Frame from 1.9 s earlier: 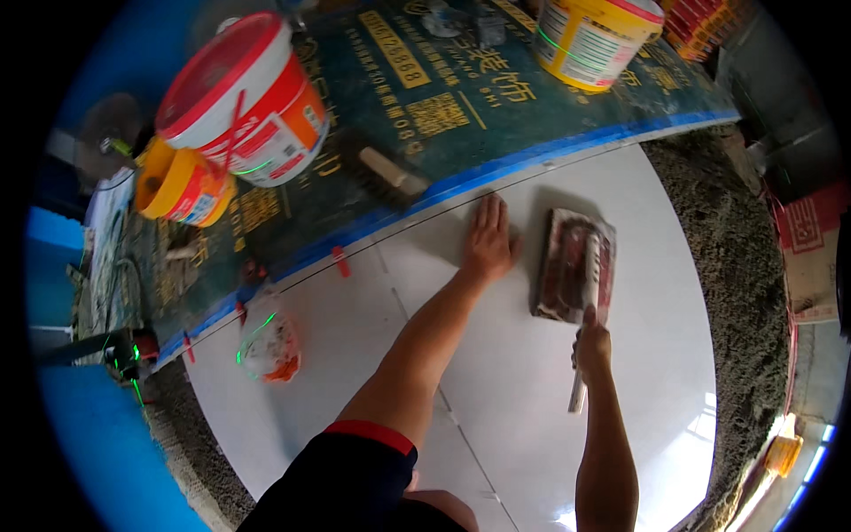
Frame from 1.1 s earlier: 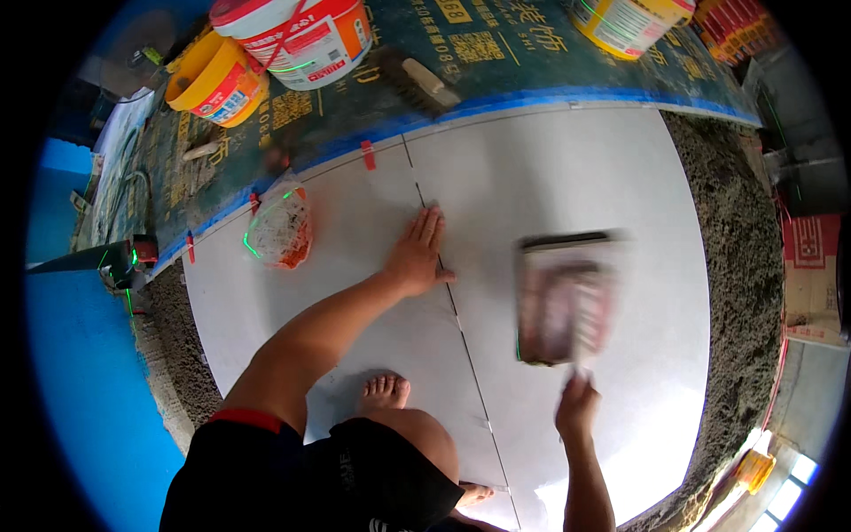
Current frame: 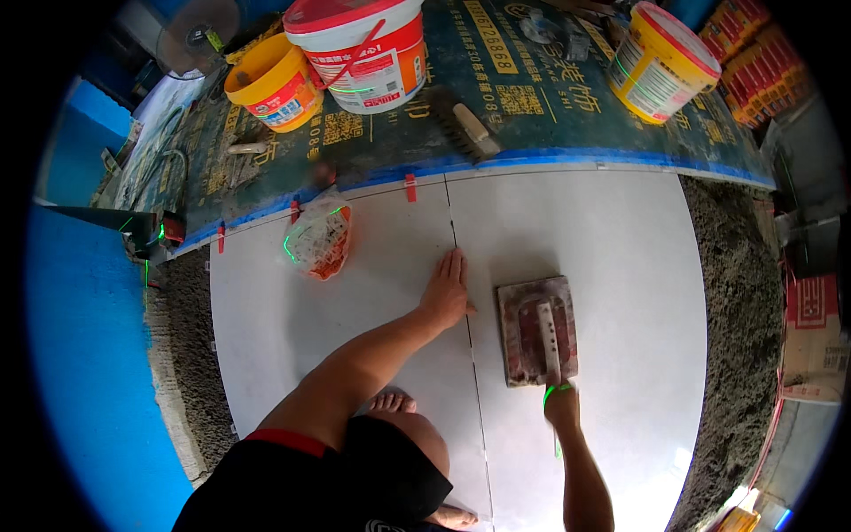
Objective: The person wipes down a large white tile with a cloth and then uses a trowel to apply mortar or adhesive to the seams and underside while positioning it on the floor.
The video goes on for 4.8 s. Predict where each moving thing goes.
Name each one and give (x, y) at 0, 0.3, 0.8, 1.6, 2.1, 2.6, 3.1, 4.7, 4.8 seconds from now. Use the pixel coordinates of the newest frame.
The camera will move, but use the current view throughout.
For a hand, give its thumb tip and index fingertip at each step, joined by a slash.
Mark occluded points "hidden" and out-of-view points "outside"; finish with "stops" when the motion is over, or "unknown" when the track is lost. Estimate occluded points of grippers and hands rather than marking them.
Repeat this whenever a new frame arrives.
red rubber tile-beating trowel with white handle: (540, 335) (597, 217) (574, 189) (558, 242) (543, 326) (538, 373) (607, 386) (644, 505) outside
left hand: (470, 309)/(456, 259) (457, 314)/(442, 263) (460, 314)/(445, 265) (469, 312)/(455, 262) (461, 208)/(462, 206) (453, 176)/(451, 170) (467, 236)/(479, 191) (456, 393)/(499, 337) (456, 389)/(500, 334)
right hand: (556, 373)/(555, 385) (624, 319)/(602, 348) (620, 271)/(603, 303) (569, 300)/(566, 304) (546, 362)/(532, 384) (532, 411)/(511, 433) (624, 441)/(601, 467) outside outside

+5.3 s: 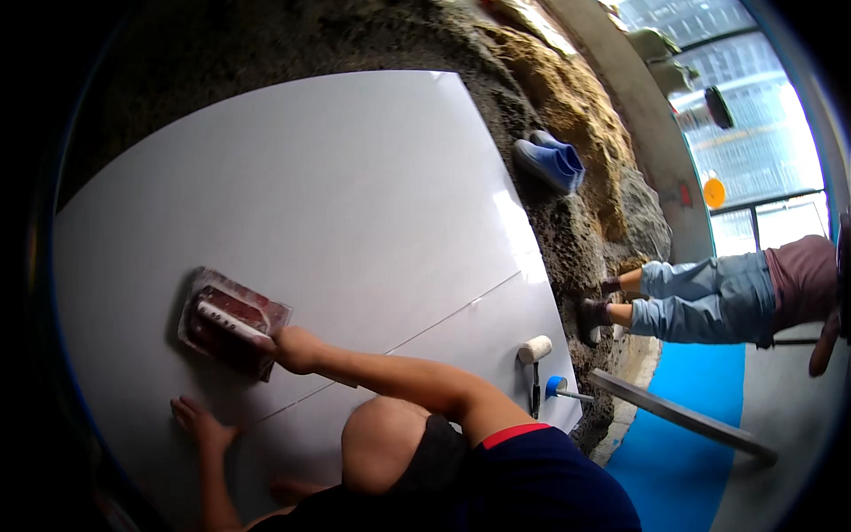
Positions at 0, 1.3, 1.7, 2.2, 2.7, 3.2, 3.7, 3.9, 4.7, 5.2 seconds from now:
red rubber tile-beating trowel with white handle: (235, 325) (343, 129) (292, 176) (263, 158) (293, 133) (362, 115) (436, 119) (397, 154) (504, 98) (512, 107)
left hand: (239, 434)/(180, 399) (175, 310)/(153, 346) (180, 295)/(158, 333) (181, 296)/(157, 330) (186, 295)/(162, 325) (178, 295)/(153, 325) (177, 305)/(153, 331) (174, 305)/(154, 329) (291, 216)/(260, 205) (285, 218)/(253, 207)
right hand: (254, 340)/(279, 356) (409, 165)/(412, 203) (321, 192)/(334, 218) (292, 163)/(301, 189) (319, 152)/(325, 179) (381, 147)/(382, 174) (446, 149)/(437, 176) (404, 168)/(404, 198) (499, 135)/(484, 155) (500, 149)/(487, 164)

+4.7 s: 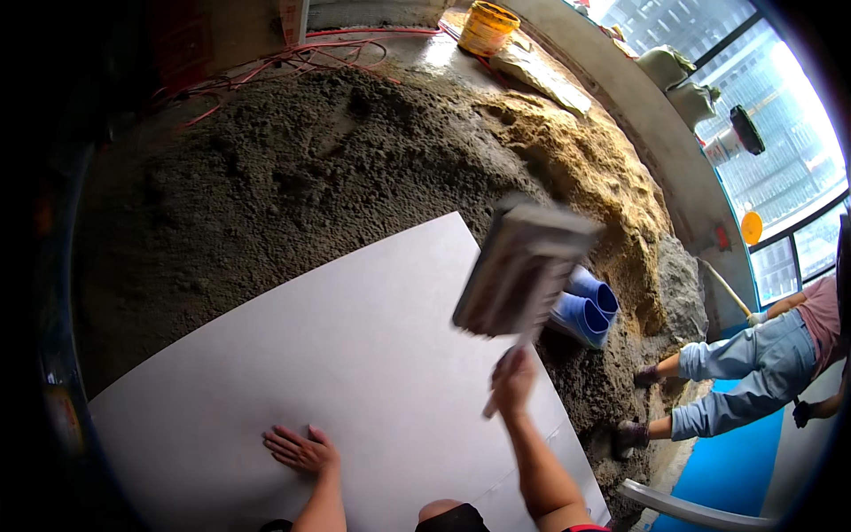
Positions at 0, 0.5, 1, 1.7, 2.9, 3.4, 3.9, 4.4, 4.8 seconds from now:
red rubber tile-beating trowel with white handle: (521, 274) (532, 289) (524, 341) (515, 425) (454, 402) (458, 394) (449, 371) (511, 337) (473, 430)
left hand: (309, 427)/(275, 426) (303, 427)/(269, 427) (288, 420)/(255, 420) (292, 415)/(260, 415) (295, 417)/(258, 416) (335, 428)/(303, 409) (383, 481)/(371, 460) (361, 478)/(344, 458) (364, 479)/(347, 459)
right hand: (516, 346)/(499, 364) (516, 368)/(503, 381) (523, 419)/(512, 427) (521, 447)/(511, 465) (493, 442)/(488, 463) (475, 420)/(472, 436) (463, 398)/(456, 412) (524, 432)/(514, 435) (483, 466)/(475, 476)

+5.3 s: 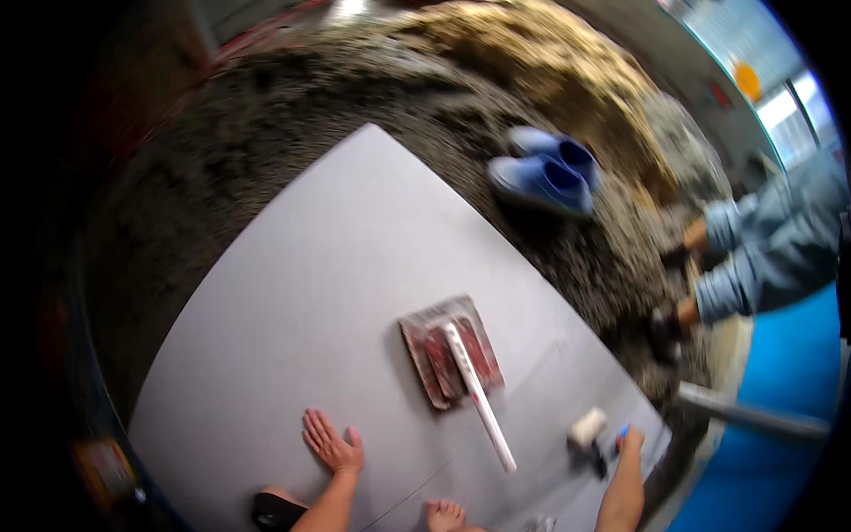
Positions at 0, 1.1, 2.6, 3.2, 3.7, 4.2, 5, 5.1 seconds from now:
red rubber tile-beating trowel with white handle: (453, 354) (453, 354) (453, 354) (446, 343) (440, 333) (447, 352) (433, 333) (429, 335)
blue tape roll with attached steel ruler: (624, 434) (345, 167) stops
left hand: (332, 425)/(299, 413) (292, 369)/(255, 379) outside outside unknown
right hand: (621, 421)/(619, 425) (359, 193)/(355, 177) (460, 364)/(470, 378) (425, 369)/(441, 379) (460, 372)/(476, 379) (464, 389)/(481, 394) (473, 363)/(490, 368) (467, 350)/(485, 361)

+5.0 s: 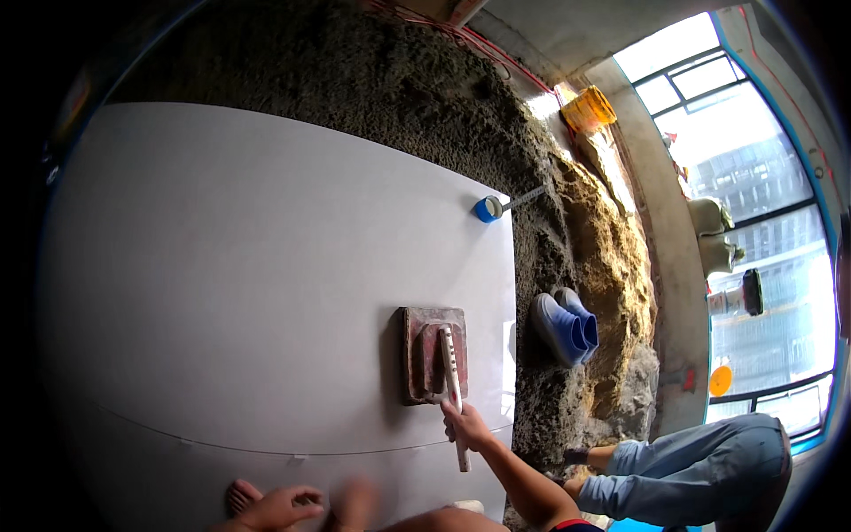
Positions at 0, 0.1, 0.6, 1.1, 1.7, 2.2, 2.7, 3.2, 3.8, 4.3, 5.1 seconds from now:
red rubber tile-beating trowel with white handle: (435, 356) (435, 353) (632, 225) (565, 168) (539, 182) (532, 187) (529, 241) (529, 316) (478, 389) (470, 384) (402, 342)
left hand: (317, 508)/(318, 495) (302, 463)/(298, 453) (289, 267)/(266, 242) (286, 269)/(262, 241) (283, 270)/(258, 239) (290, 271)/(265, 241) (290, 270)/(264, 239) (294, 263)/(266, 236) (292, 258)/(266, 231) (293, 260)/(268, 232) (249, 339)/(249, 283)
right hand: (444, 400)/(448, 415) (454, 386)/(453, 406) (607, 300)/(572, 303) (561, 236)/(536, 262) (518, 238)/(499, 262) (520, 243)/(496, 266) (511, 295)/(489, 317) (504, 371)/(487, 382) (471, 425)/(453, 436) (465, 427)/(448, 443) (422, 374)/(424, 401)

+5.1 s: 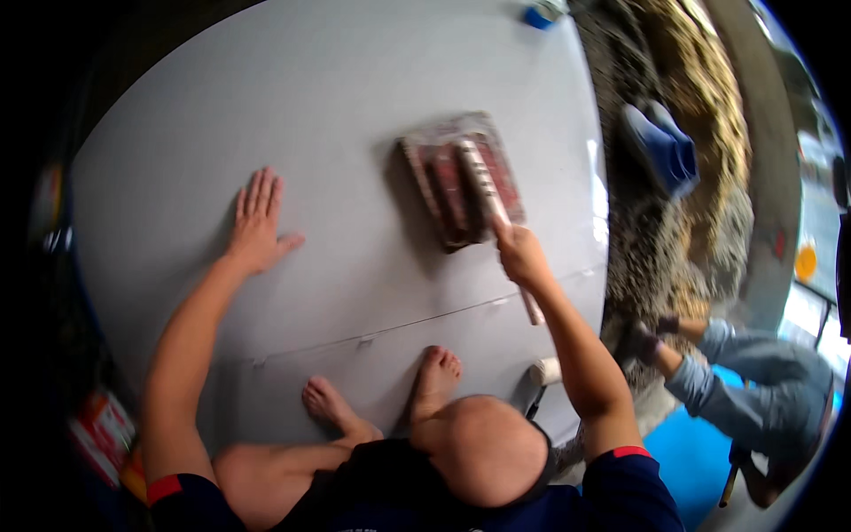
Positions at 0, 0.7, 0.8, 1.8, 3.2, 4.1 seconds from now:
red rubber tile-beating trowel with white handle: (463, 182) (401, 204) (387, 202) (351, 242) (313, 220) (256, 240)
left hand: (292, 234)/(270, 179) (310, 341)/(252, 293) (310, 341)/(252, 292) (320, 332)/(257, 289) (214, 328)/(181, 328) (274, 348)/(220, 312)
right hand: (493, 218)/(500, 248) (448, 243)/(463, 272) (434, 236)/(450, 270) (391, 281)/(421, 291) (346, 254)/(380, 266) (498, 328)/(518, 311)

